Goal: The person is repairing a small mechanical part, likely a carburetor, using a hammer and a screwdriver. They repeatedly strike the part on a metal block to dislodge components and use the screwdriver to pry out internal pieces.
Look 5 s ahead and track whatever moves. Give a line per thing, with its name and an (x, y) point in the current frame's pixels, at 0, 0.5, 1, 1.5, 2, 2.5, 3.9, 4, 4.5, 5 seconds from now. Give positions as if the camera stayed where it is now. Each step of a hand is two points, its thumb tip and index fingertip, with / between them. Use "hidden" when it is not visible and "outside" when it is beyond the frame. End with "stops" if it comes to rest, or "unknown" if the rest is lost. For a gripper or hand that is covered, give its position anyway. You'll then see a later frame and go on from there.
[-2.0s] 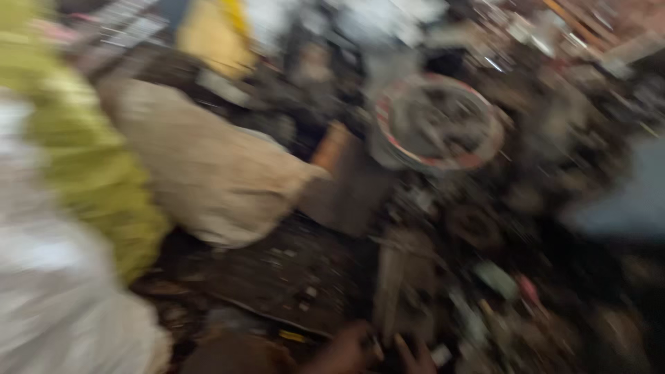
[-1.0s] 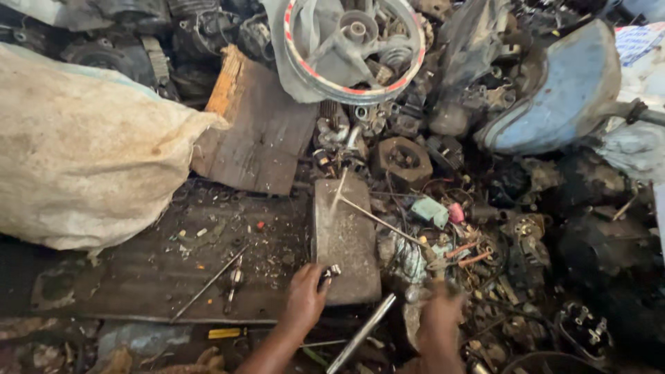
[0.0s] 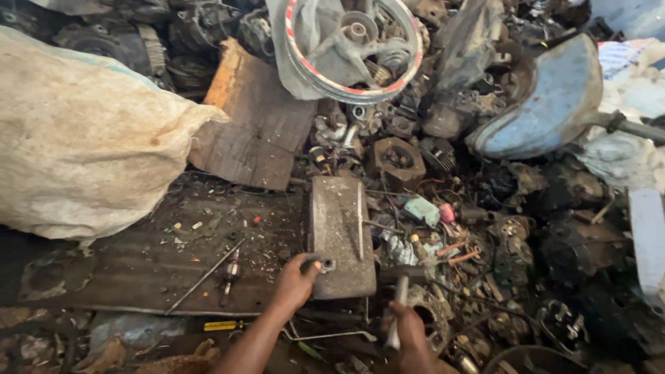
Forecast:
steel-handled hammer: (397, 317) (402, 279) (371, 287) (368, 291) (372, 295) (365, 293) (339, 282) (350, 278) (365, 284) (394, 280)
small metal fitting: (326, 265) (326, 267) (315, 280) (309, 268) (330, 266) (322, 261) stops
left hand: (320, 264)/(315, 256) (280, 248)/(297, 242) (285, 250)/(304, 250) (320, 270)/(309, 255) (333, 273)/(326, 253) (311, 251)/(312, 241) (282, 247)/(306, 240) (284, 246)/(309, 238) (280, 249)/(304, 240) (321, 266)/(308, 244)
right hand: (391, 299)/(390, 301) (373, 338)/(397, 306) (355, 337)/(374, 306) (351, 340)/(369, 311) (353, 338)/(371, 314) (349, 344)/(369, 315) (340, 335)/(354, 300) (346, 336)/(362, 303) (349, 327)/(364, 299) (375, 330)/(386, 304)

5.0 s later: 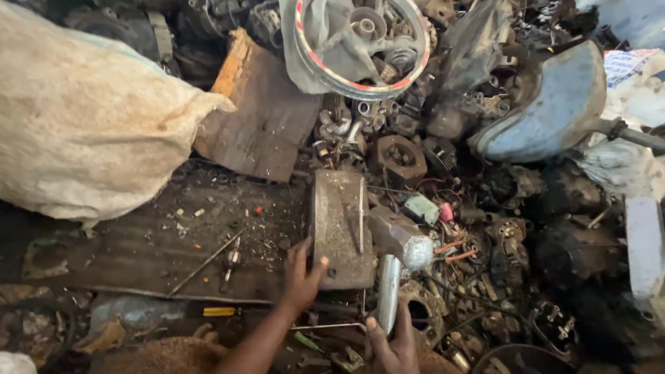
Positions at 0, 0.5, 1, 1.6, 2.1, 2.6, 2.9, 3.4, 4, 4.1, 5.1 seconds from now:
steel-handled hammer: (393, 272) (382, 297) (385, 305) (384, 303) (383, 304) (371, 301) (365, 301) (364, 301) (362, 303) (361, 302) (343, 279)
small metal fitting: (321, 253) (321, 253) (322, 263) (322, 274) (311, 263) (299, 241) (305, 240) (323, 246) (321, 255) stops
left hand: (320, 258)/(308, 236) (310, 278)/(296, 277) (313, 326)/(309, 316) (333, 281)/(319, 264) (316, 265)/(306, 257) (296, 244)/(300, 235) (309, 245)/(308, 236) (319, 247)/(317, 241) (316, 258)/(309, 250) (314, 260)/(308, 252) (315, 264)/(310, 258)
right hand: (371, 322)/(383, 297) (374, 323)/(369, 325) (385, 319)/(380, 342) (383, 316)/(377, 339) (382, 316)/(376, 340) (369, 324)/(362, 328) (363, 320)/(358, 332) (360, 324)/(355, 331) (354, 328)/(348, 324) (348, 330)/(348, 323) (335, 320)/(353, 298)

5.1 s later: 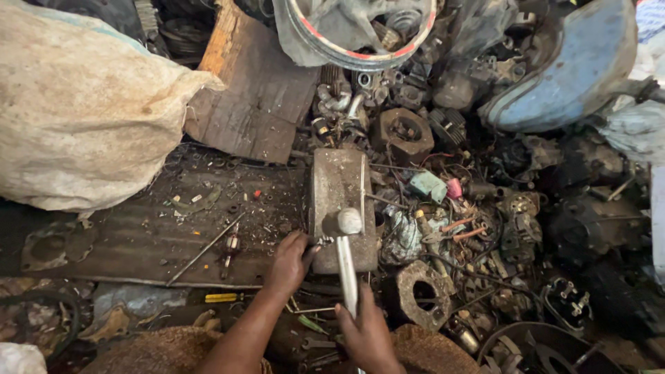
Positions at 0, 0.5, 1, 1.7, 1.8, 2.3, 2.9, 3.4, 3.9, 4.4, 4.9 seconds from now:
steel-handled hammer: (346, 262) (348, 261) (352, 259) (379, 276) (381, 277) (379, 282) (377, 282) (374, 283) (371, 283) (375, 280) hidden
small metal fitting: (325, 240) (325, 239) (328, 237) (329, 237) (329, 236) (329, 236) (326, 236) (324, 236) (323, 235) (328, 226) (272, 146)
left hand: (318, 247)/(312, 241) (318, 247)/(312, 241) (317, 249)/(312, 240) (318, 242)/(313, 239) (316, 241)/(311, 239) (319, 242)/(313, 236) (303, 231)/(307, 227) (314, 238)/(307, 232) (313, 227)/(303, 226) (339, 231)/(321, 215) (269, 161)/(254, 139)
right hand: (339, 303)/(357, 281) (341, 304)/(362, 282) (342, 305)/(361, 280) (366, 302)/(366, 297) (371, 301)/(367, 301) (373, 302)/(368, 306) (368, 301)/(363, 302) (363, 301)/(360, 298) (360, 300)/(359, 301) (361, 298)/(361, 303) (195, 202)/(205, 199)

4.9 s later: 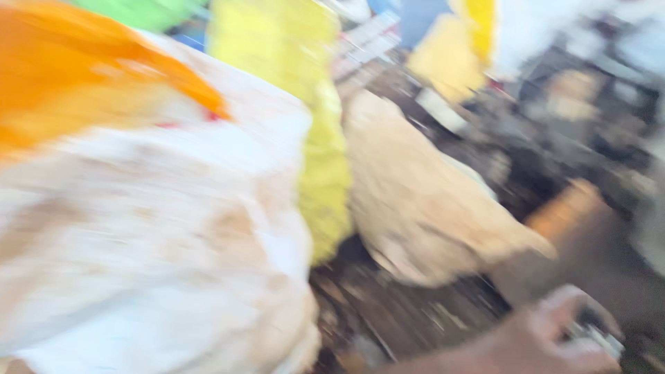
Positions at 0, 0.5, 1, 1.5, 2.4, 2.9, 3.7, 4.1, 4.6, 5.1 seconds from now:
left hand: (590, 353)/(578, 318) (350, 320)/(349, 304) (158, 182)/(140, 130) outside outside/(461, 371) outside outside outside outside outside
right hand: (450, 318)/(457, 321) (369, 273)/(377, 271) (401, 327)/(408, 324) outside outside outside outside outside outside outside

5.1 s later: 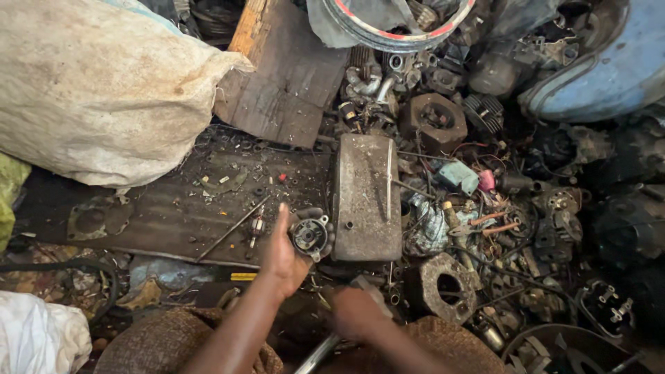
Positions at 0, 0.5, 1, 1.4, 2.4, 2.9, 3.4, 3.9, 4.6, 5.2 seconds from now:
steel-handled hammer: (328, 343) (328, 343) (328, 343) (328, 343) (328, 343) (328, 343) (331, 340) (351, 316) (388, 265) (388, 265)
round metal housing: (310, 235) (311, 230) (310, 227) (313, 229) (309, 228) (307, 228) (308, 227) (305, 222) (281, 204) (283, 204)
small green screwdriver: (323, 301) (326, 283) (360, 252) (356, 249) (405, 242) (383, 227) stops
left hand: (285, 206)/(320, 213) (279, 199)/(316, 207) (281, 200)/(315, 205) (285, 201)/(319, 206) (280, 201)/(313, 206) (280, 201)/(313, 206) (279, 200)/(313, 204) (272, 194)/(308, 198) (239, 182)/(277, 181) (240, 184)/(281, 181)
right hand: (324, 308)/(329, 295) (331, 278)/(330, 272) (379, 244)/(379, 239) (381, 244)/(379, 245) (420, 237)/(420, 238) (397, 236)/(403, 226) (349, 338)/(336, 321) (369, 325)/(356, 298) (415, 263)/(416, 253) (253, 292)/(255, 287)

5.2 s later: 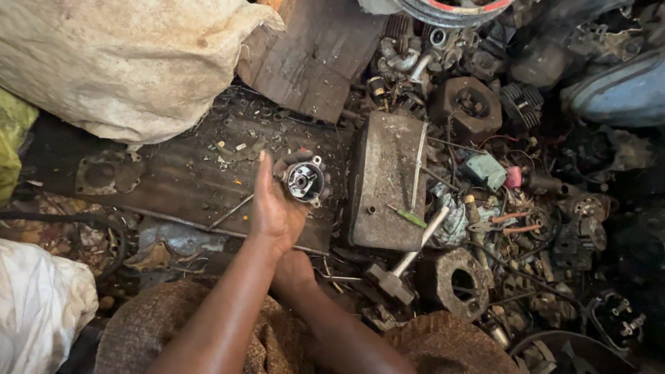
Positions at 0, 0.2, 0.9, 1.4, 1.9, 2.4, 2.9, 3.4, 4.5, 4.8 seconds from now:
round metal housing: (303, 181) (305, 181) (313, 186) (321, 187) (327, 201) (328, 200) (335, 208) (339, 209) (335, 212) (333, 215)
yellow-handled screwdriver: hidden hidden (290, 266) (347, 258) (404, 295) (394, 284) (390, 279) (391, 274) (396, 257) (396, 257)
left hand: (261, 154)/(303, 155) (264, 153)/(306, 155) (271, 151)/(324, 160) (284, 151)/(328, 157) (299, 161)/(339, 176) (305, 164)/(339, 177) (317, 173)/(350, 188) (324, 176)/(353, 189) (319, 180)/(329, 185) (320, 184)/(345, 199)
right hand: (261, 265)/(262, 260) (266, 266)/(265, 260) (264, 270)/(273, 271) (343, 263)/(348, 249) (421, 306)/(418, 285) (405, 296)/(402, 271) (398, 290)/(394, 268) (401, 286)/(398, 265) (396, 257)/(401, 241) (391, 261)/(398, 250)

